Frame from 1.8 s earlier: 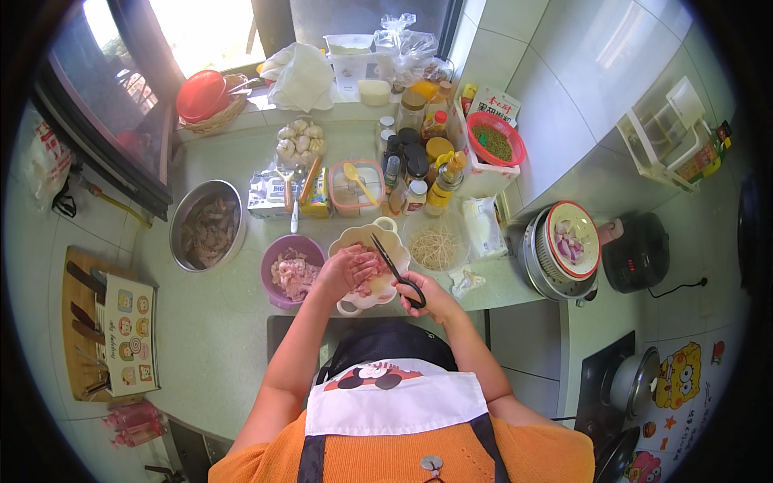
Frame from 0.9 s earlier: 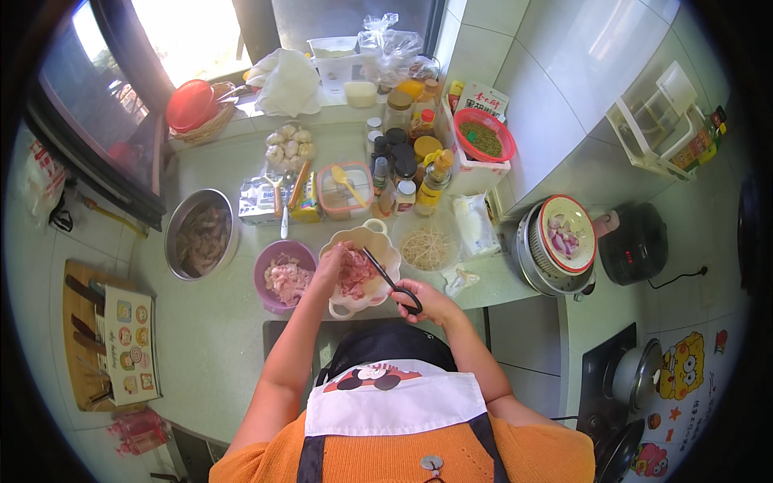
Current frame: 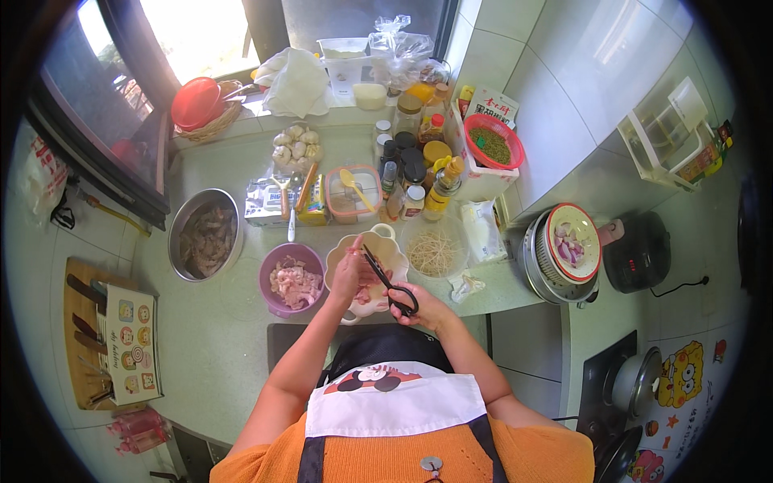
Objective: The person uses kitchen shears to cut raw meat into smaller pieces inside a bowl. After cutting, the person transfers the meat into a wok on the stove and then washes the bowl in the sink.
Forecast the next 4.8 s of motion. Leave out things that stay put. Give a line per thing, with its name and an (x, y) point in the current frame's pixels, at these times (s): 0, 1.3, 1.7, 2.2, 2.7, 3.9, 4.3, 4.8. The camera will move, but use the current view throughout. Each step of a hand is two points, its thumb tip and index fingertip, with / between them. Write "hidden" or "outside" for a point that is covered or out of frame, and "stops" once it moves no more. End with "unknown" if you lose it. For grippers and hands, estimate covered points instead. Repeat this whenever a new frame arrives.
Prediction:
black kitchen shears: (388, 284) (401, 274) (399, 279) (401, 299) (397, 298) (406, 290) stops
pink raw meat pieces: (362, 258) (367, 272) (369, 270) (366, 265) (363, 265) (370, 273) (361, 269) (361, 257)
left hand: (355, 250)/(360, 238) (359, 260)/(375, 265) (367, 274)/(371, 257) (360, 268)/(353, 241) (359, 271)/(353, 241) (368, 273)/(371, 261) (360, 257)/(366, 255) (356, 257)/(364, 240)
right hand: (390, 289)/(386, 295) (398, 283)/(398, 285) (396, 291)/(397, 292) (394, 308)/(397, 304) (392, 308)/(395, 305) (400, 301)/(405, 295) stops

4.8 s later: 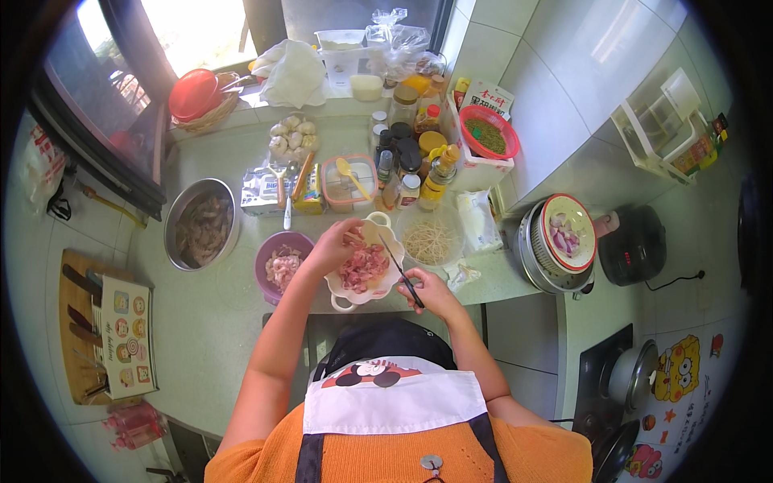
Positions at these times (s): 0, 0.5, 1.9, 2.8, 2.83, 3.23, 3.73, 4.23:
black kitchen shears: (403, 277) (405, 282) (377, 280) (385, 273) (385, 273) (385, 273) (391, 278) (399, 272)
pink raw meat pieces: (358, 245) (368, 260) (359, 240) (361, 241) (361, 241) (370, 243) (368, 246) (360, 264)
left hand: (353, 245)/(360, 228) (357, 256)/(360, 252) (355, 231)/(359, 231) (358, 230)/(364, 230) (359, 231)/(366, 231) (370, 240)/(376, 239) (366, 238)/(369, 239) (340, 231)/(346, 234)
right hand: (398, 288)/(402, 284) (398, 291)/(402, 285) (395, 302)/(392, 285) (403, 297)/(401, 279) (402, 298)/(400, 279) (404, 296)/(402, 284) (406, 300)/(403, 289) (413, 294)/(410, 281)

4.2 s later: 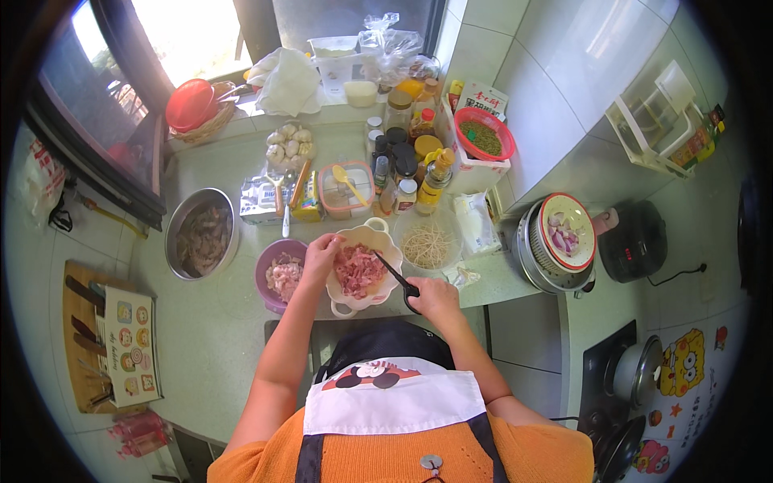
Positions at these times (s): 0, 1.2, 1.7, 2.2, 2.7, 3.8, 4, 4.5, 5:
pink raw meat pieces: (359, 269) (367, 265) (363, 262) (361, 268) (359, 267) (366, 267) (361, 263) (352, 258) (338, 250)
left hand: (338, 238)/(344, 240) (371, 261)/(374, 253) (354, 263)/(358, 263) (343, 256)/(344, 260) (344, 260)/(349, 243) (357, 260)/(357, 255) (356, 251)/(358, 251) (343, 242)/(352, 245) (335, 235)/(340, 235)
right hand: (412, 298)/(409, 285) (393, 298)/(392, 290) (399, 280)/(393, 283) (402, 280)/(397, 283) (395, 288)/(395, 289) (399, 297)/(401, 294) (400, 293)/(402, 291) (394, 299)/(393, 293) (407, 289)/(401, 273)

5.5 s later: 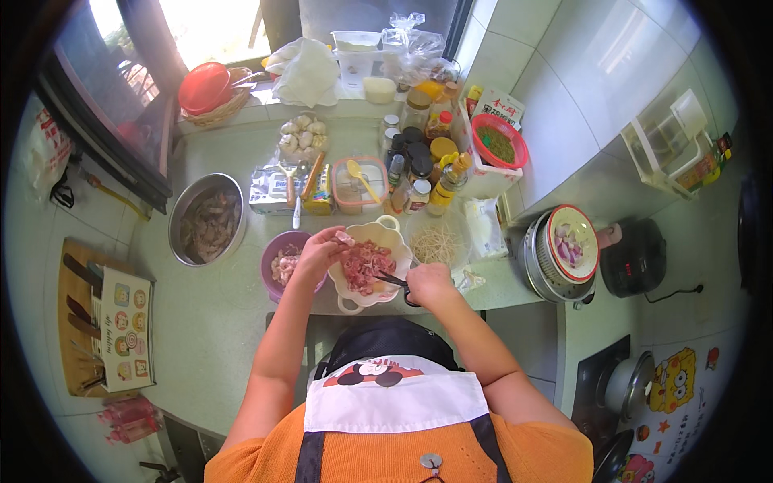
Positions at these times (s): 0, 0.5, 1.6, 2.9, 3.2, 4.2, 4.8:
black kitchen shears: (396, 281) (400, 269) (392, 268) (411, 264) (420, 259) (407, 260) (395, 266)
pink raw meat pieces: (345, 239) (346, 249) (364, 269) (384, 275) (372, 250) (367, 266) (367, 266)
left hand: (339, 243)/(345, 229) (336, 248)/(338, 239) (302, 258)/(304, 252) (383, 277)/(384, 266) (378, 250)/(375, 248) (344, 227)/(348, 226) (324, 276)/(330, 272)
right hand: (417, 292)/(416, 287) (420, 293)/(417, 276) (409, 289)/(404, 272) (427, 284)/(421, 266) (433, 281)/(428, 261) (425, 285)/(424, 262) (412, 287)/(412, 277)

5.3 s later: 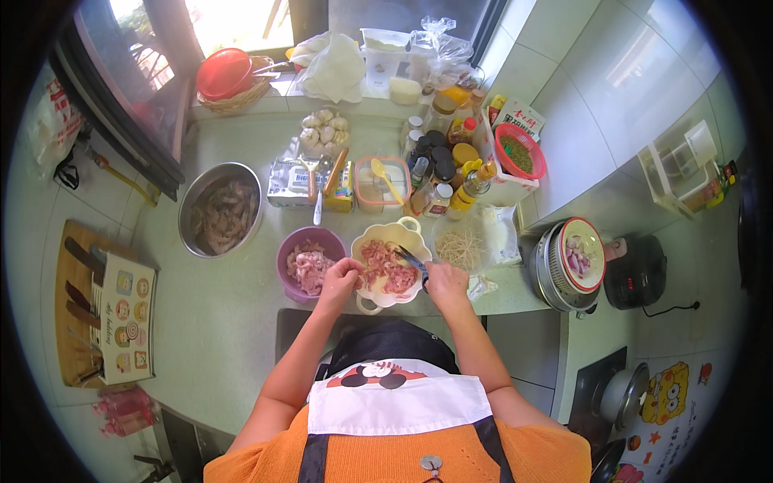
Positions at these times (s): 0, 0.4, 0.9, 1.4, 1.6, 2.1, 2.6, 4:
black kitchen shears: (414, 261) (413, 261) (425, 282) (428, 275) (427, 272) (423, 286) (418, 281) (414, 283)
pink raw meat pieces: (385, 267) (385, 267) (386, 260) (386, 263) (379, 253) (379, 250) (387, 253) (386, 246)
left hand: (357, 271)/(361, 270) (361, 269)/(367, 264) (375, 258)/(378, 243) (382, 257)/(382, 255) (376, 253)/(377, 253) (376, 244)/(381, 240) (386, 246)/(386, 247) (385, 239)/(387, 238)
right hand: (433, 278)/(431, 272) (429, 283)/(425, 270) (437, 300)/(430, 285) (441, 297)/(438, 279) (435, 293)/(432, 277) (426, 302)/(422, 288) (429, 303)/(428, 286) (421, 295)/(412, 293)

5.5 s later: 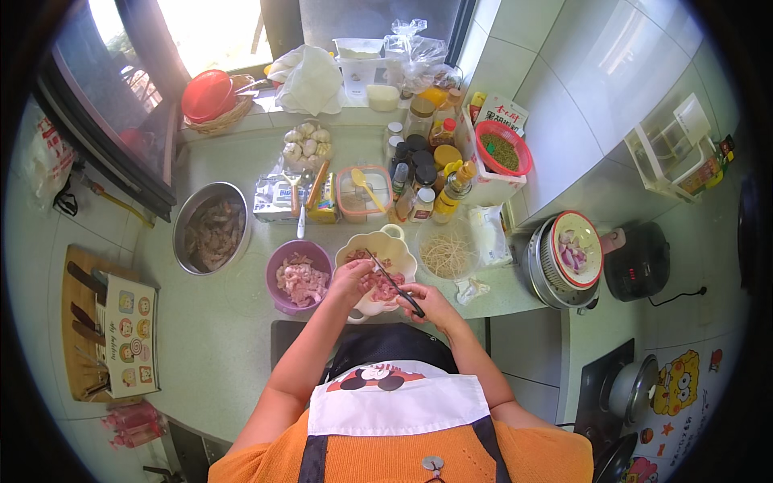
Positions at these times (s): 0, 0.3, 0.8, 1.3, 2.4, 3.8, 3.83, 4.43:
black kitchen shears: (397, 289) (399, 290) (398, 291) (402, 279) (383, 282) (481, 372) (481, 372) hidden
purple plastic bowl: hidden hidden hidden hidden (302, 275) (545, 405) (547, 411) (575, 462)
left hand: (371, 261)/(370, 260) (371, 260)/(374, 257) (361, 263)/(361, 261) (344, 271)/(341, 260) (279, 282)/(269, 276) (527, 387)/(530, 383) (534, 389)/(538, 384) (574, 439)/(579, 436)
right hand: (397, 300)/(395, 293) (397, 300)/(396, 293) (397, 307)/(400, 298) (407, 289)/(405, 291) (393, 306)/(398, 295) (541, 454)/(541, 450) (541, 458)/(541, 455) outside

